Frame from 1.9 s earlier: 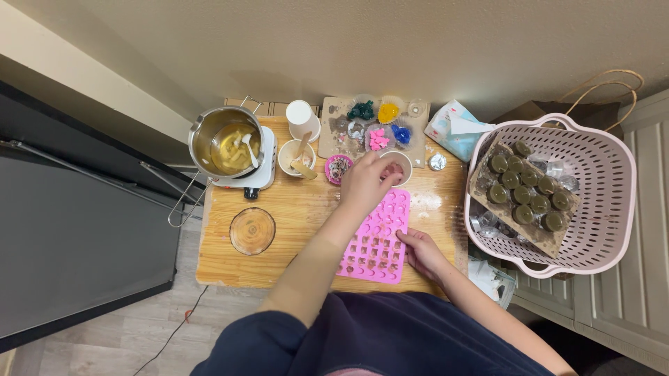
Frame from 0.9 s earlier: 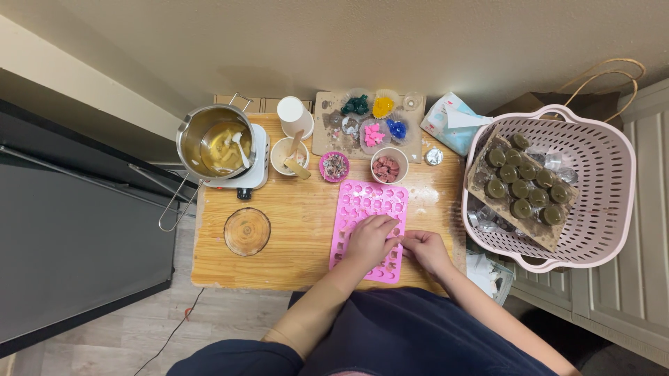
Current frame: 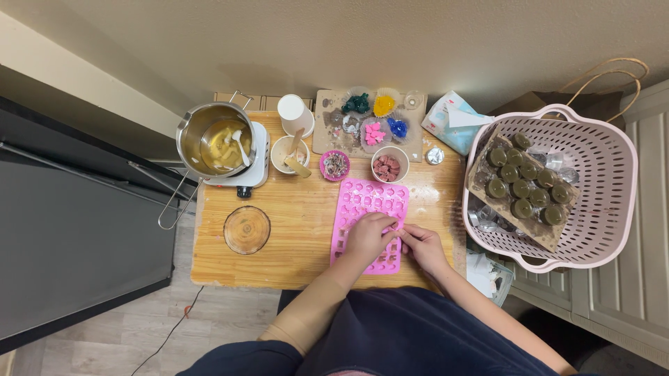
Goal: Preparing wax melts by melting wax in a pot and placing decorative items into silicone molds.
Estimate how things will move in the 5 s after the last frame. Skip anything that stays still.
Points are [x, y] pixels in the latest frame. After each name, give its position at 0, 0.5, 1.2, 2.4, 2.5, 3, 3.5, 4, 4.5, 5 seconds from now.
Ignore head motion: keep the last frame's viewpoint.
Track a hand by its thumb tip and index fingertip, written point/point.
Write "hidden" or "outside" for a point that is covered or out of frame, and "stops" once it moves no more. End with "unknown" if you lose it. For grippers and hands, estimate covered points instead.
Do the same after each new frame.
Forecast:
left hand: [395, 233]/[394, 222] [396, 233]/[395, 225] [393, 192]/[390, 187] [382, 237]/[383, 227] [381, 236]/[383, 227] [381, 234]/[382, 230] [389, 184]/[386, 179] [384, 169]/[382, 159] [379, 171]/[376, 164] [260, 209]/[259, 202]
right hand: [400, 233]/[395, 228] [400, 234]/[393, 230] [398, 233]/[393, 231] [390, 232]/[387, 240] [390, 233]/[386, 241] [391, 232]/[385, 240] [389, 231]/[382, 237] [398, 233]/[399, 224] [415, 190]/[414, 179] [277, 180]/[276, 167]

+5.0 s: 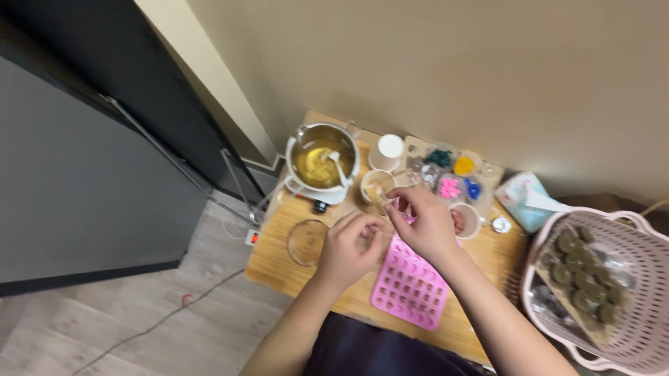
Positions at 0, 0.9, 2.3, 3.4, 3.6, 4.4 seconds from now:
metal stirring spoon: [339, 167] [331, 153] [337, 161] [329, 161] [336, 147] [334, 133]
left hand: [377, 231]/[379, 224] [255, 185]/[254, 180] [282, 203]/[284, 210] [295, 210]/[292, 221] stops
right hand: [388, 208]/[392, 197] [340, 167]/[342, 170] [349, 162]/[358, 164] [336, 163]/[346, 164] [348, 151]/[357, 156] [346, 143]/[348, 138]

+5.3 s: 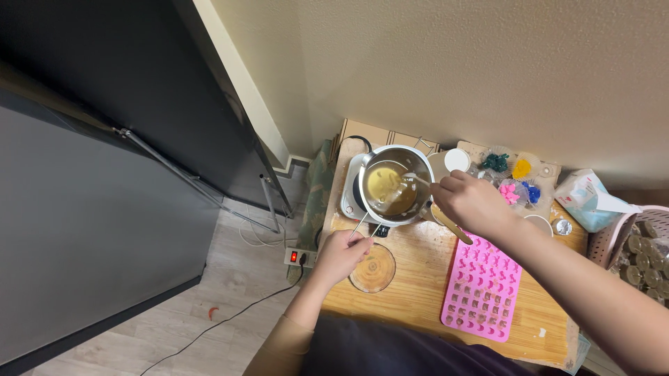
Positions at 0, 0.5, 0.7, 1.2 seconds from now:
metal stirring spoon: [418, 180] [416, 180] [419, 166] [411, 192]
right hand: [437, 201]/[433, 190] [434, 200]/[434, 195] [436, 184]/[437, 177] [428, 208]/[437, 209]

